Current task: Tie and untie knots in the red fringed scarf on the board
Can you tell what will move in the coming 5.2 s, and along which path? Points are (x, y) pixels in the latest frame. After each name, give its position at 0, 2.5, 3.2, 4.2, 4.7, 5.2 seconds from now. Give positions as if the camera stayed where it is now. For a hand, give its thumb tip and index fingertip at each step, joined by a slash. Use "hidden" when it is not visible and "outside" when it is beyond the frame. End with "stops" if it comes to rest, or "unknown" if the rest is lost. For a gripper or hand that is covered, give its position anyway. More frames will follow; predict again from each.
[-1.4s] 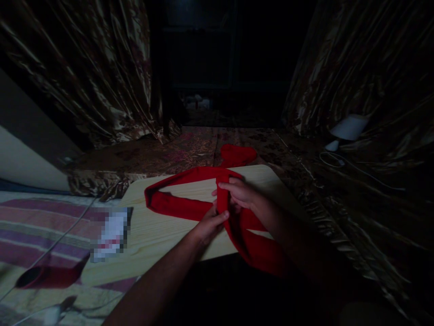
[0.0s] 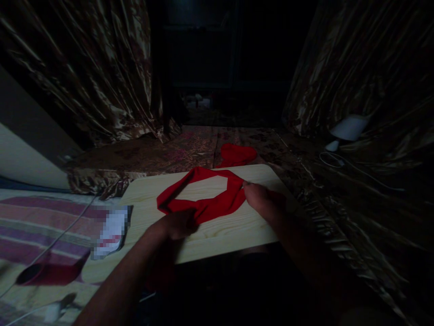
red fringed scarf: (210, 208) (229, 210) (223, 215) (223, 217) (222, 206) (225, 205)
left hand: (195, 229)/(196, 214) (213, 198)/(214, 198) (194, 183)/(190, 180) (212, 188)/(205, 177) unknown
right hand: (248, 193)/(246, 191) (243, 187)/(235, 180) (230, 179)/(222, 179) (230, 178)/(218, 162) (238, 177)/(237, 171) (244, 177)/(241, 164)

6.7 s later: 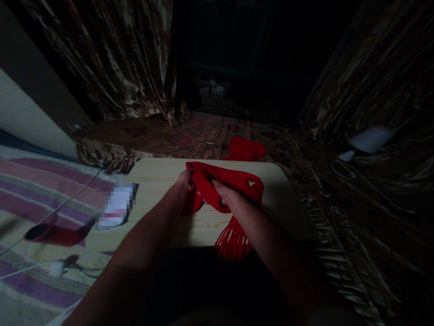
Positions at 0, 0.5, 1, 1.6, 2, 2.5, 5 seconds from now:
red fringed scarf: (220, 192) (222, 204) (225, 186) (220, 203) (219, 198) (221, 190) (218, 201)
left hand: (201, 169)/(203, 178) (194, 166)/(197, 168) (191, 162)/(190, 165) (196, 178)/(193, 161) (189, 176)/(189, 168) (190, 175)/(188, 163) (206, 193)/(205, 179)
right hand: (200, 183)/(197, 189) (211, 183)/(205, 172) (197, 224)/(182, 206) (234, 178)/(234, 171) (237, 177)/(238, 170) (237, 180)/(239, 172) (228, 209)/(231, 197)

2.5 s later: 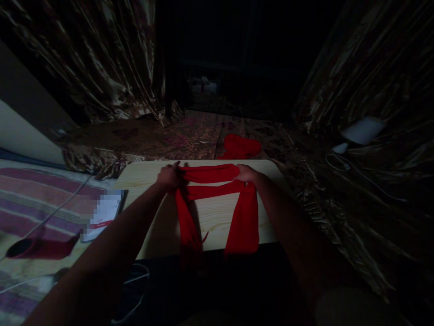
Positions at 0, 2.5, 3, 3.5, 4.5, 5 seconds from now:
red fringed scarf: (216, 191) (212, 202) (210, 177) (216, 204) (212, 192) (211, 193)
left hand: (182, 178)/(180, 164) (200, 195)/(198, 180) (223, 195)/(226, 194) (227, 170)/(228, 170) unknown
right hand: (231, 180)/(233, 171) (222, 211)/(225, 198) (226, 210)/(222, 207) (237, 232)/(231, 233) (225, 178)/(224, 163) (211, 168)/(215, 161)

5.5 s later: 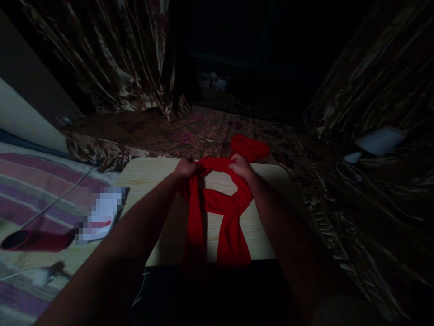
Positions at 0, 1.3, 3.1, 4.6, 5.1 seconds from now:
red fringed scarf: (216, 201) (226, 191) (215, 204) (215, 204) (216, 208)
left hand: (202, 167)/(198, 169) (201, 178)/(203, 173) unknown
right hand: (230, 168)/(228, 163) (211, 212)/(205, 214) (248, 202)/(246, 198) (243, 201)/(244, 205) (246, 233)/(241, 230)

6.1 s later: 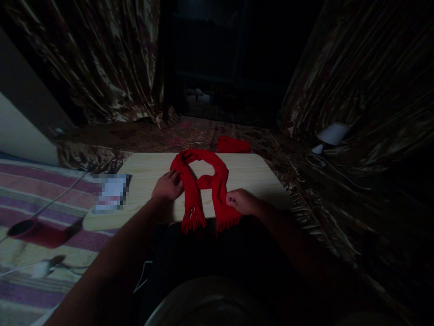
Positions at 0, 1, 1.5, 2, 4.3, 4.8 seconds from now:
right hand: (231, 203)/(228, 205) (225, 172)/(225, 171) (231, 173)/(230, 175) (231, 173)/(230, 174) (230, 172)/(230, 175) (220, 208)/(229, 203)

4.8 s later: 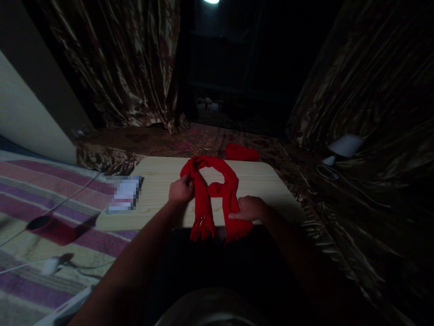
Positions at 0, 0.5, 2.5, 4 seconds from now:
red fringed scarf: (215, 189) (215, 190) (206, 185) (211, 189)
right hand: (230, 216)/(238, 211) (233, 207)/(234, 209) unknown

